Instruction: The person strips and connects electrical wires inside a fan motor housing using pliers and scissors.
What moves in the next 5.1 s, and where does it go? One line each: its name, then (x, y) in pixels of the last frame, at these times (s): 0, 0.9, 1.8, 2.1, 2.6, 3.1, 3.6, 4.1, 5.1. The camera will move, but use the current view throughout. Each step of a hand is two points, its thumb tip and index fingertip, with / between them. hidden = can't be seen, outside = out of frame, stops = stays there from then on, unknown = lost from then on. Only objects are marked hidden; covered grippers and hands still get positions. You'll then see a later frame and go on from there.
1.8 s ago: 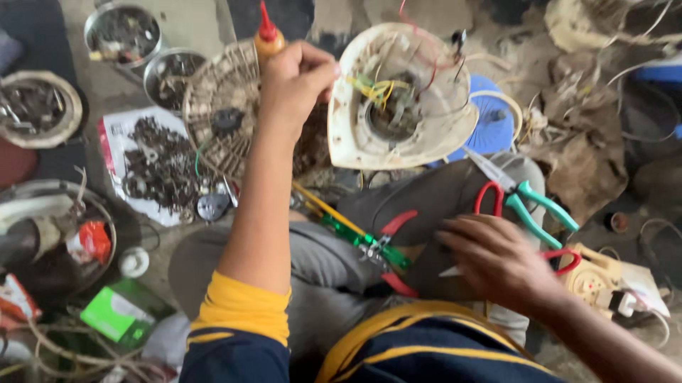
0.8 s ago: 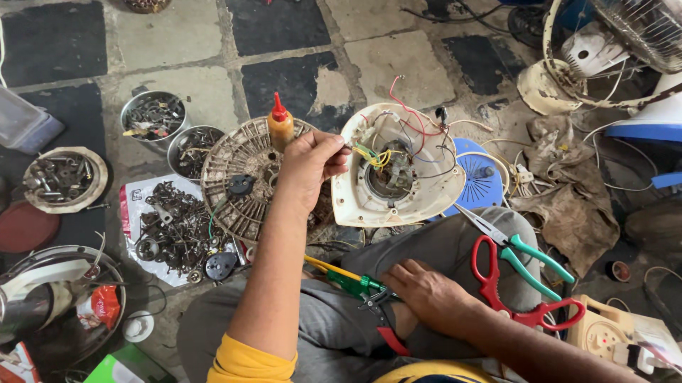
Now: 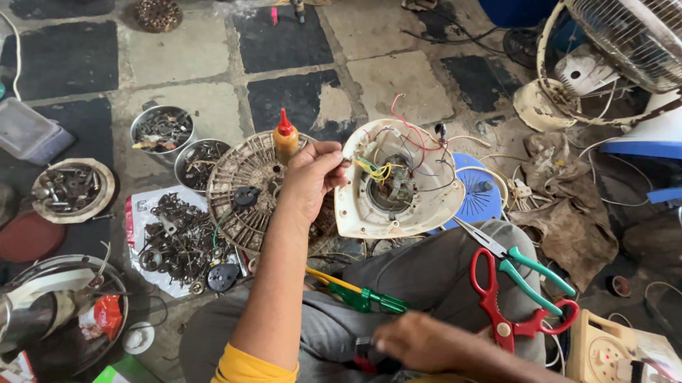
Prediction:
red-handled wire stripper: (364, 353) (424, 323) (437, 275) (460, 232) (458, 223) (433, 231) (357, 202) (358, 200) (456, 213)
left hand: (337, 153)/(338, 148) (331, 154)/(342, 157) (340, 147)/(343, 150) (434, 240)/(419, 225) (455, 221)/(432, 228) (351, 153)/(345, 129) (348, 149)/(350, 154) (346, 153)/(349, 163) (249, 139)/(246, 142)
right hand: (382, 347)/(385, 348) (458, 316)/(414, 335) (482, 300)/(421, 280) (488, 254)/(445, 241) (471, 241)/(444, 216) (442, 232)/(404, 231) (376, 187)/(328, 201) (375, 186)/(332, 199) (494, 222)/(413, 202)

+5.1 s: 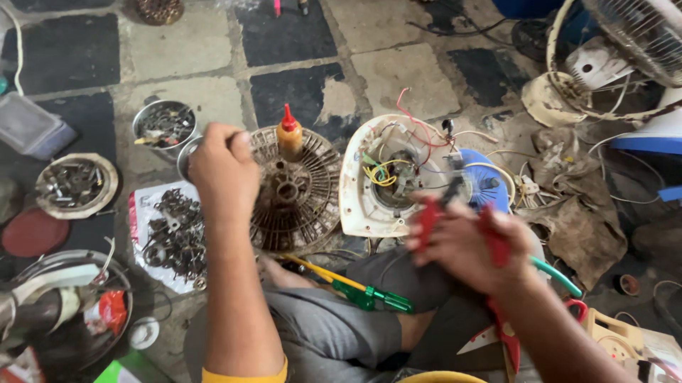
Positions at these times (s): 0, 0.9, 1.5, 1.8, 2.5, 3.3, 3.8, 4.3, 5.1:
red-handled wire stripper: (458, 209) (556, 221) (547, 204) (533, 207) (406, 143) (411, 133) (409, 138) (418, 136) (400, 166)
bunch of yellow and green motor wires: (378, 172) (378, 172) (378, 172) (377, 175) (382, 167) (387, 153) (386, 153) (386, 161) (379, 170)
left hand: (247, 134)/(245, 138) (250, 208)/(250, 212) (315, 180)/(311, 174) (369, 176)/(356, 169) (380, 168)/(376, 154) (390, 162)/(385, 149) (392, 163)/(386, 151) (386, 166)/(382, 159) (373, 162)/(373, 160)
right hand: (498, 217)/(414, 197) (578, 226)/(519, 206) (554, 203)/(522, 200) (528, 220)/(514, 197) (385, 159)/(390, 143) (391, 145)/(395, 135) (389, 147)/(396, 139) (394, 146)/(401, 135) (400, 182)/(396, 137)

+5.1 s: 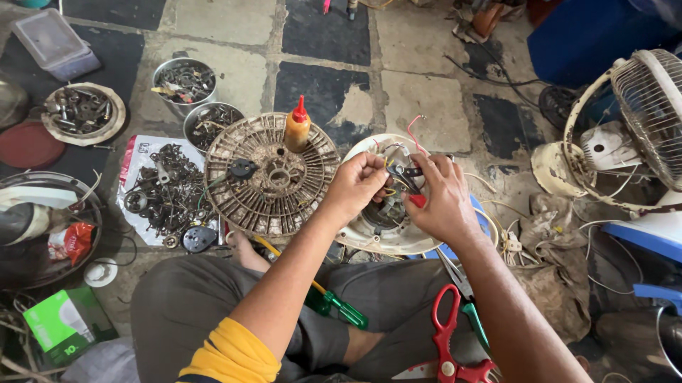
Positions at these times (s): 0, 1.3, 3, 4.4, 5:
red-handled wire stripper: (410, 183) (428, 189) (414, 301) (355, 344) (355, 344)
teal-handled long-nose pliers: (468, 301) (468, 301) (468, 301) (454, 291) (401, 244)
bunch of yellow and green motor wires: (388, 181) (389, 180) (391, 179) (374, 189) (383, 188)
left hand: (385, 172)/(386, 170) (388, 172)/(385, 168) (386, 171)/(390, 168) (386, 188)/(384, 185) (382, 177)/(381, 178)
right hand: (405, 198)/(415, 154) (429, 202)/(435, 162) (404, 322)/(405, 276) (467, 311)/(485, 286) outside/(433, 350)

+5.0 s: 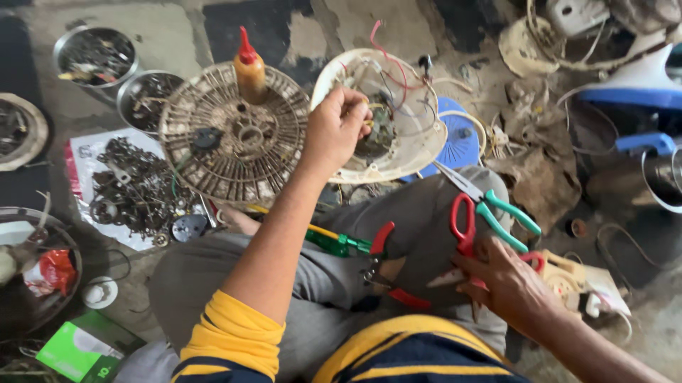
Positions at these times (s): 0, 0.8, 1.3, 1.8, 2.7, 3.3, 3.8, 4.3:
red-handled scissors: (472, 266) (454, 114) (407, 98) (423, 92) (456, 220) (442, 263) stops
left hand: (365, 104)/(364, 106) (372, 114)/(372, 114) (372, 116)/(374, 112) (372, 117)/(372, 109) (367, 108)/(369, 105) (363, 108)/(362, 94) (370, 103)/(369, 101) (366, 102)/(367, 101)
right hand: (461, 291)/(453, 255) (430, 131)/(439, 108) (381, 120)/(389, 96) (398, 103)/(408, 90) (439, 250)/(426, 222) (372, 115)/(375, 96) (380, 99)/(382, 105) (399, 100)/(392, 105)

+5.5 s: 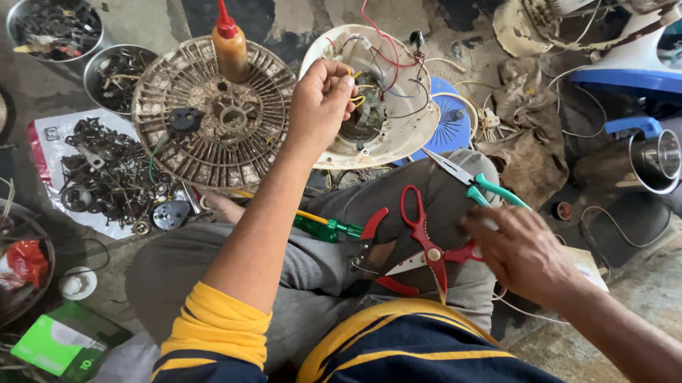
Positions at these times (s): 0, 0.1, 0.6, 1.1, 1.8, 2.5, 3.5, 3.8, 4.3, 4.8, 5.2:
red-handled scissors: (434, 252) (434, 252) (434, 252) (434, 252) (450, 267) (380, 92) (373, 93) (374, 89) stops
teal-handled long-nose pliers: (476, 187) (478, 187) (476, 195) (491, 174) stops
right hand: (478, 251)/(464, 216) (480, 233)/(476, 195) (476, 225)/(473, 189) (470, 254)/(417, 228) (476, 248)/(460, 232) (380, 146)/(413, 130) (371, 141)/(408, 116) (374, 140)/(408, 114) (368, 136)/(410, 108) (372, 136)/(409, 113) (375, 133)/(411, 110)

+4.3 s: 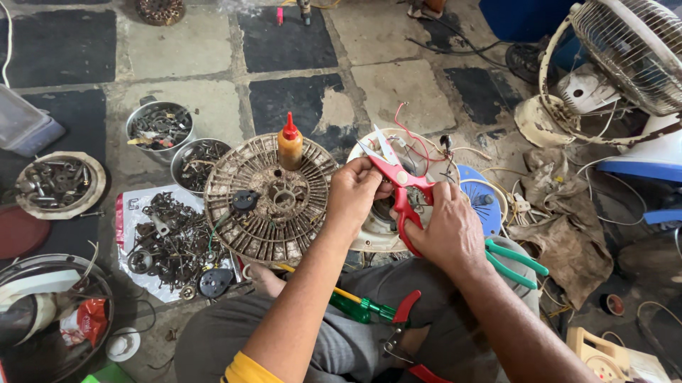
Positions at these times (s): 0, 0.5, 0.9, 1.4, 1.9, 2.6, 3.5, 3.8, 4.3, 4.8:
red-handled scissors: (403, 179) (403, 178) (404, 177) (411, 190) (476, 131) (483, 355) (449, 346) (449, 346) (449, 346) (460, 343)
bunch of yellow and green motor wires: (385, 179) (386, 179) (387, 178) (390, 180) (400, 177) (391, 181) (386, 188) (383, 186) (385, 182) (389, 181)
right hand: (397, 217)/(433, 193) (400, 216)/(433, 198) (403, 214)/(434, 195) (410, 203)/(410, 224) (457, 143)/(449, 167) (512, 345)/(508, 330) (394, 181)/(393, 167) (388, 179)/(389, 170) (404, 193)/(409, 186) outside/(498, 352)

